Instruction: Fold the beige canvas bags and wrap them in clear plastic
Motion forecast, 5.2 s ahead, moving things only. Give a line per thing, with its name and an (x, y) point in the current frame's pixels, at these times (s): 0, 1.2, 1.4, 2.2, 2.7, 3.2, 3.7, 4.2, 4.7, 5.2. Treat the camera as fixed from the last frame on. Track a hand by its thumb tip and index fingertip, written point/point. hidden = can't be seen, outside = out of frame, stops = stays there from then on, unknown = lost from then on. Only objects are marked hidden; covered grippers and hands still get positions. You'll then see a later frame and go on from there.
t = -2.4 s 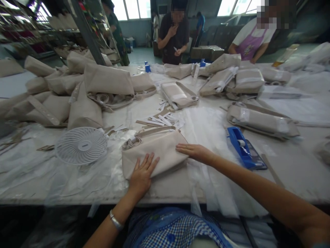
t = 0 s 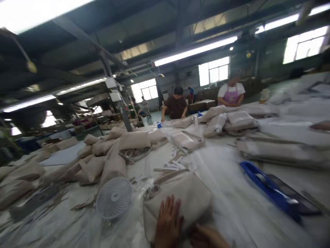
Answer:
beige canvas bag: (177, 205) (169, 189) (168, 188) (172, 191) (175, 197) (173, 200) (172, 203) stops
translucent plastic strip: hidden (222, 247) (213, 232) (207, 219) outside (200, 229) (199, 228) (185, 213) (184, 205) (189, 212)
left hand: (178, 213)/(178, 199) (161, 206)/(161, 189) (161, 208)/(161, 190) (165, 217)/(169, 196) (172, 222)/(178, 203) (173, 229)/(181, 211) (171, 230)/(181, 214) (163, 226)/(173, 214) (172, 232)/(180, 214) (183, 227)/(190, 212)
right hand: (194, 221)/(187, 225) (205, 228)/(203, 214) (201, 228)/(203, 232) (182, 188)/(183, 185) (211, 239)/(205, 220) (189, 199)/(187, 197) (168, 184)/(175, 180) (174, 171)/(174, 170) (192, 214)/(185, 201) (203, 229)/(197, 230)

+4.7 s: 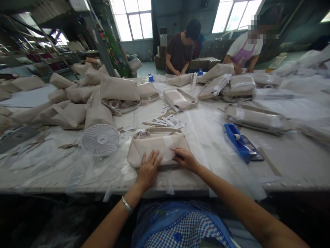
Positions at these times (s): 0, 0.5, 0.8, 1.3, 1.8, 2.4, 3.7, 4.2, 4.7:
translucent plastic strip: (169, 152) (172, 156) (170, 151) (171, 155) (172, 157) (173, 157) (173, 153) (178, 151) (178, 154)
left hand: (156, 167)/(164, 157) (165, 164)/(173, 156) (166, 165)/(174, 158) (166, 165)/(174, 158) (167, 165)/(174, 158) (167, 165)/(174, 157) (167, 163)/(175, 155) (167, 161)/(177, 155) (169, 165)/(178, 159)
right hand: (174, 157)/(170, 149) (181, 166)/(177, 167) (170, 149)/(167, 142) (165, 138)/(169, 139) (180, 171)/(174, 164) (180, 190)/(175, 190) (184, 199)/(177, 190) (163, 138)/(166, 138) (175, 150)/(173, 142)

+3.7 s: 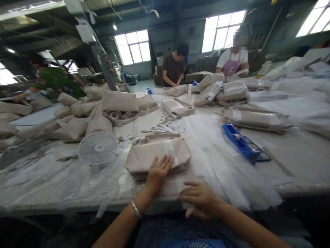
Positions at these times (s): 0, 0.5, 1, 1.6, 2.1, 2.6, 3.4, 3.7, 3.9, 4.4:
translucent plastic strip: (171, 156) (177, 155) (177, 158) (178, 160) (178, 158) (179, 163) stops
left hand: (165, 168)/(173, 159) (166, 167)/(175, 158) (168, 170)/(177, 163) (172, 173)/(179, 165) (170, 171)/(178, 163) (170, 172)/(178, 164) (172, 172)/(180, 164) stops
right hand: (185, 207)/(177, 196) (160, 143)/(164, 143) (174, 154)/(171, 146) (171, 147)/(170, 145) (161, 141)/(168, 144) (173, 154)/(171, 146) (186, 184)/(179, 182) (180, 209)/(173, 196) (188, 201)/(179, 198) outside/(245, 241)

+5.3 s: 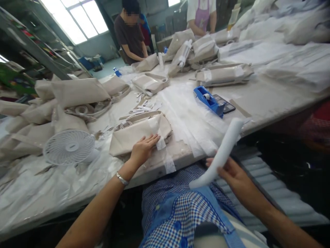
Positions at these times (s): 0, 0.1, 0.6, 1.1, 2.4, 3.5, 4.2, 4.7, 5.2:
white foam roll: (221, 158) (205, 170) (146, 160) (143, 151) (147, 149) (143, 149) (141, 151) stops
right hand: (220, 169)/(216, 155) (200, 181)/(195, 166) (145, 165)/(142, 163) (148, 153)/(144, 152) (168, 139)/(171, 136) (171, 138)/(166, 136) (172, 155)/(161, 153) (171, 165)/(164, 166) (166, 149)/(157, 144)

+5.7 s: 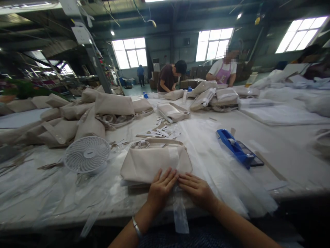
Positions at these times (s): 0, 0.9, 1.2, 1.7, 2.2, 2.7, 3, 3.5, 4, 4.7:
right hand: (185, 190)/(179, 189) (189, 197)/(180, 185) (185, 211)/(176, 207) (185, 196)/(178, 195) (186, 198)/(180, 199) (189, 192)/(177, 185) (188, 196)/(178, 194) (185, 207)/(175, 206) (188, 187)/(177, 186) (173, 158)/(177, 159)

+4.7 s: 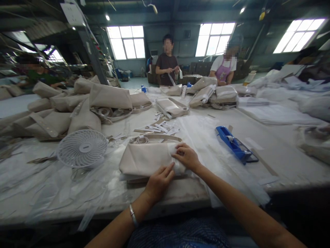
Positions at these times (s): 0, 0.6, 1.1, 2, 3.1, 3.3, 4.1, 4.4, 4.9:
beige canvas bag: (154, 158) (154, 158) (151, 157) (149, 158) (153, 157) (153, 157) (154, 158) (154, 146) (159, 144)
translucent plastic strip: (176, 160) (175, 158) (175, 158) (174, 157) (174, 158) (174, 156) (171, 156) (169, 138) (179, 133)
white foam roll: (154, 176) (153, 177) (150, 177) (147, 177) (153, 176) (152, 176) (151, 174) (156, 158) (167, 150)
piece of clear tape: hidden hidden hidden (262, 157) (172, 150) (173, 151) (170, 153) (167, 135) hidden
left hand: (169, 176)/(174, 172) (166, 176)/(176, 162) (166, 175)/(175, 163) (167, 175)/(174, 163) (166, 176)/(175, 163) (167, 177)/(175, 163) (136, 179)/(139, 163) (139, 171)/(141, 157) (147, 162)/(150, 151)
right hand: (173, 153)/(177, 155) (213, 151)/(211, 147) (236, 141)/(236, 145) (275, 163)/(263, 158) (171, 149)/(175, 143) (174, 134)/(178, 135) (158, 172)/(154, 173) (162, 167)/(159, 163) (201, 165)/(197, 160)

